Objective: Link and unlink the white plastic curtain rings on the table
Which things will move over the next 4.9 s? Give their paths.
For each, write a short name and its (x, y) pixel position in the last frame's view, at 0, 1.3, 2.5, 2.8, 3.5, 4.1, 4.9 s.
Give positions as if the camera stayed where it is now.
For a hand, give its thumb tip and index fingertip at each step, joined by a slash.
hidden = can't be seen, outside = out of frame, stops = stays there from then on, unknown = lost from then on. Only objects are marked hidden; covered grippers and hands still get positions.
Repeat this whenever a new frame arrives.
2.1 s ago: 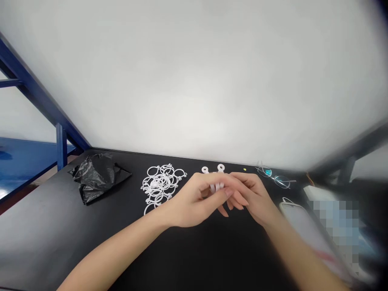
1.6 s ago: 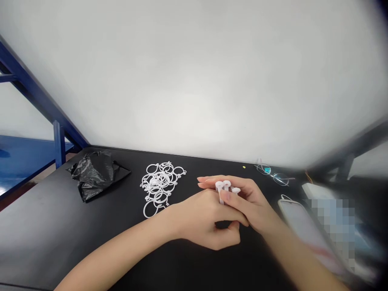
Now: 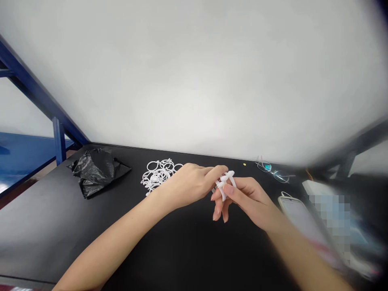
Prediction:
small bunch of white curtain rings: (225, 184) (226, 197) hidden hidden hidden hidden hidden
pile of white curtain rings: (159, 175) (159, 175) (158, 185) (161, 183) (190, 209) (198, 203) (198, 197)
left hand: (216, 179)/(220, 176) (217, 184)/(225, 184) (159, 166)/(159, 161) (166, 172)/(164, 161) (199, 196)/(199, 182) (200, 226)/(204, 188) (195, 217)/(195, 179)
right hand: (223, 184)/(214, 202) (237, 206)/(232, 229) (165, 180)/(166, 174) (164, 185)/(170, 163) (195, 203)/(200, 187) (201, 207)/(203, 192) (207, 205)/(209, 187)

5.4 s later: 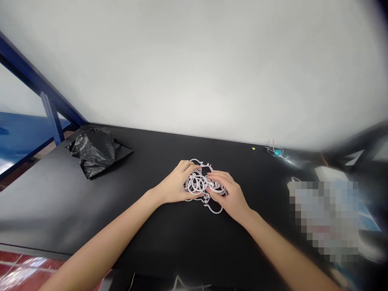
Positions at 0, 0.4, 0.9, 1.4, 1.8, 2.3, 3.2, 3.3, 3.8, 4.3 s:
pile of white curtain rings: (203, 184) (204, 187) (202, 193) (203, 199) (203, 195) stops
white plastic curtain ring: hidden hidden hidden (200, 187) (202, 195) (205, 202) (201, 206) (198, 204) (205, 194) (198, 222)
left hand: (203, 196)/(204, 169) (202, 192)/(202, 168) (192, 175)/(196, 170) (196, 177)/(197, 177) (203, 185)/(201, 185) (203, 192)/(208, 193) (201, 194)/(200, 201) (201, 192)/(198, 199) (195, 186)/(205, 184) (195, 213)/(199, 210)
right hand: (207, 189)/(206, 179) (211, 185)/(210, 175) (214, 184)/(213, 180) (215, 192)/(214, 187) (209, 197)/(207, 197) (215, 192)/(212, 188) (214, 201)/(210, 196) (214, 202)/(211, 199) (216, 197)/(214, 197) (207, 223)/(197, 227)

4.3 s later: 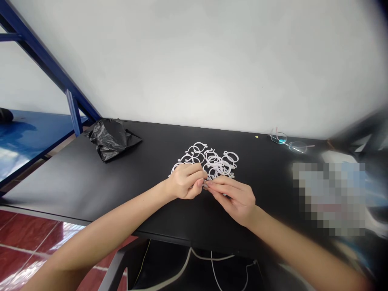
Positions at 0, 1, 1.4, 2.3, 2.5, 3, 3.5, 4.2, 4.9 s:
white plastic curtain ring: (204, 185) (170, 161) (155, 151) stops
white plastic curtain ring: hidden hidden (224, 166) (206, 192) (200, 193) (207, 189) (210, 185) (207, 185) hidden
left hand: (201, 180)/(205, 182) (172, 144)/(168, 146) (216, 187)/(218, 157) (203, 203)/(224, 189) (195, 195)/(214, 189) (204, 188)/(203, 192) (208, 186)/(209, 185) (205, 180)/(218, 168) (172, 143)/(170, 148)
right hand: (212, 189)/(204, 187) (237, 156)/(238, 158) (227, 164)/(227, 162) (206, 193)/(196, 187) (214, 192)/(205, 192) (210, 194)/(203, 195) (212, 192)/(205, 192) (211, 189)/(207, 187) (236, 158)/(238, 161)

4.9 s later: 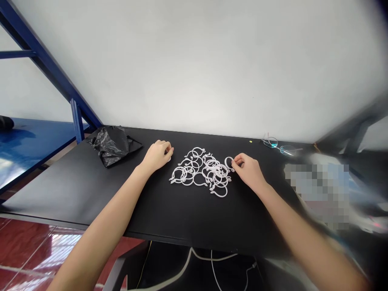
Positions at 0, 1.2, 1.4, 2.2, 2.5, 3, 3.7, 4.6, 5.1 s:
pile of white curtain rings: (202, 171) (202, 171) (202, 171) (202, 171) (202, 171) (202, 171) (210, 172) (211, 172) (227, 165)
white plastic curtain ring: (230, 163) (207, 171) (206, 173) hidden hidden hidden (165, 151) stops
left hand: (172, 148)/(170, 153) (204, 175)/(208, 164) (211, 182)/(207, 169) (181, 146)/(180, 147) (172, 147)/(168, 148) (184, 152)/(183, 148) (203, 161)/(202, 146) (212, 174)/(216, 161) (195, 151)/(198, 151)
right hand: (233, 162)/(234, 164) (213, 180)/(210, 177) (215, 179)/(209, 176) (227, 163)/(225, 157) (224, 163)/(224, 161) (226, 164)/(225, 162) (235, 156)/(238, 154) (223, 170)/(222, 160) (216, 175)/(210, 172)

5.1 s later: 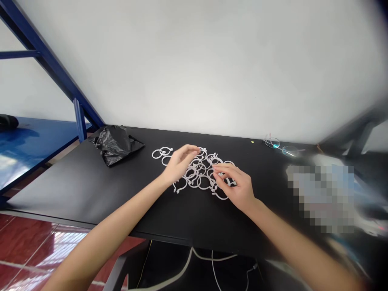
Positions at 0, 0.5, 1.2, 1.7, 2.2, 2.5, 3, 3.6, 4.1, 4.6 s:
white plastic curtain ring: (174, 175) (174, 177) (203, 164) (210, 175) (207, 186) (207, 187) (185, 167) (167, 150) stops
white plastic curtain ring: hidden hidden hidden hidden hidden hidden (202, 176) (209, 173) (205, 170) (208, 184)
left hand: (197, 151)/(199, 150) (181, 187)/(182, 174) (207, 167)/(204, 164) (209, 179)/(214, 177) (201, 182)/(203, 190) (202, 182)/(202, 191) (181, 151)/(175, 153) (207, 170)/(198, 181) (204, 162)/(198, 176) (204, 191)/(203, 184)
right hand: (217, 175)/(212, 172) (220, 175)/(213, 172) (226, 171)/(221, 168) (208, 184)/(205, 185) (208, 191)/(205, 193) (208, 191)/(204, 193) (200, 191)/(195, 188) (210, 182)/(206, 186) (212, 179)/(209, 177) (208, 192)/(204, 194)

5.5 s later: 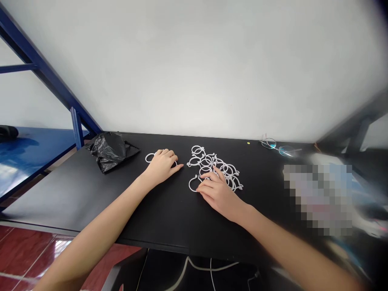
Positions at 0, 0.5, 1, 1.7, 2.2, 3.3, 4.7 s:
white plastic curtain ring: (195, 184) (197, 184) (194, 181) (191, 188) (192, 180) (168, 166) (168, 166)
white plastic curtain ring: hidden hidden hidden (204, 171) (204, 171) (201, 173) (196, 175)
left hand: (182, 165)/(177, 163) (201, 175)/(199, 181) (199, 170)/(201, 180) (190, 181)/(193, 189) (195, 181)/(191, 181) (203, 183)/(206, 176) (203, 182)/(203, 172)
right hand: (202, 190)/(197, 196) (202, 188)/(199, 192) (206, 182)/(202, 182) (202, 192)/(194, 189) (202, 190)/(196, 181) (209, 178)/(202, 181) (207, 180)/(205, 180)

